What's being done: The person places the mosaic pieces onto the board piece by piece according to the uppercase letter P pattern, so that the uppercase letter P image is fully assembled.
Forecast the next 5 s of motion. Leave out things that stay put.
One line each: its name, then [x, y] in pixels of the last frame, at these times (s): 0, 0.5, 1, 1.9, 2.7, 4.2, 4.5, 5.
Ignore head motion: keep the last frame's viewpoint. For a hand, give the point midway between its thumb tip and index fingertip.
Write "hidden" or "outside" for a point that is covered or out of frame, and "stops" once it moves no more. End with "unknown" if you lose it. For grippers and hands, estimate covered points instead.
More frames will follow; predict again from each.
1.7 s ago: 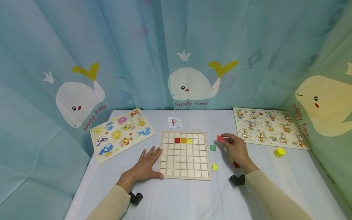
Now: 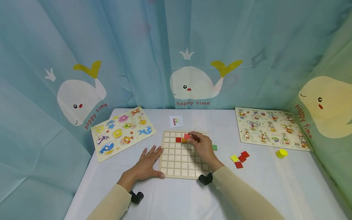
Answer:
red square mosaic tile: [188, 136] [181, 141] [179, 144] stops
red square mosaic tile: [245, 154] [245, 154] [245, 154] [245, 154] [245, 154] [247, 156] [250, 159] [250, 158]
right hand: [194, 137] [189, 142] [186, 145] [185, 145] [188, 142] [252, 150] [258, 155] [258, 160]

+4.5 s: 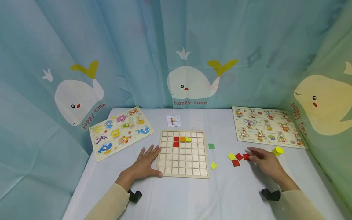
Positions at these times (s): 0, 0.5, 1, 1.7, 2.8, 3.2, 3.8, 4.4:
red square mosaic tile: [246, 157] [247, 156] [248, 154] [235, 140] [198, 137] [186, 140] [177, 148] [176, 150]
right hand: [255, 153] [254, 158] [254, 155] [243, 140] [205, 137] [193, 140] [184, 148] [183, 150]

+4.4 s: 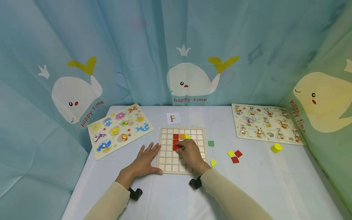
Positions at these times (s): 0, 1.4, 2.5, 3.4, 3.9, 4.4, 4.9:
red square mosaic tile: [238, 153] [238, 153] [238, 153] [240, 156] [240, 156] [241, 153] [242, 148]
right hand: [183, 148] [192, 140] [239, 141] [248, 157] [248, 157] [248, 155] [251, 149]

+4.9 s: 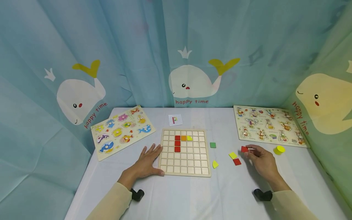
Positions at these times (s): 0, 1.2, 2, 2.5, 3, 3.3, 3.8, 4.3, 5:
red square mosaic tile: [244, 149] [227, 141] [211, 140] [196, 142] [187, 146] [185, 149] [179, 151] [178, 154] [177, 155]
right hand: [253, 151] [236, 142] [219, 140] [204, 142] [195, 147] [192, 149] [186, 152] [185, 154] [185, 155]

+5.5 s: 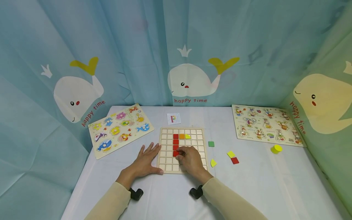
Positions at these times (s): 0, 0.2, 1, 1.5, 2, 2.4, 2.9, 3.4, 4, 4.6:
red square mosaic tile: [235, 161] [235, 161] [235, 161] [235, 161] [235, 161] [235, 161] [235, 161] [234, 163] [234, 162] [237, 152]
right hand: [183, 154] [183, 154] [187, 150] [200, 143] [228, 144] [241, 153] [241, 161] [242, 163] [242, 162] [245, 152]

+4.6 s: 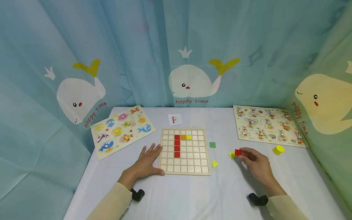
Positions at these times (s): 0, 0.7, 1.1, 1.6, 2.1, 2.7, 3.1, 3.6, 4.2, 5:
red square mosaic tile: [238, 153] [222, 143] [210, 139] [195, 144] [186, 152] [178, 159] stops
right hand: [246, 153] [230, 144] [218, 140] [203, 145] [194, 153] [185, 160] stops

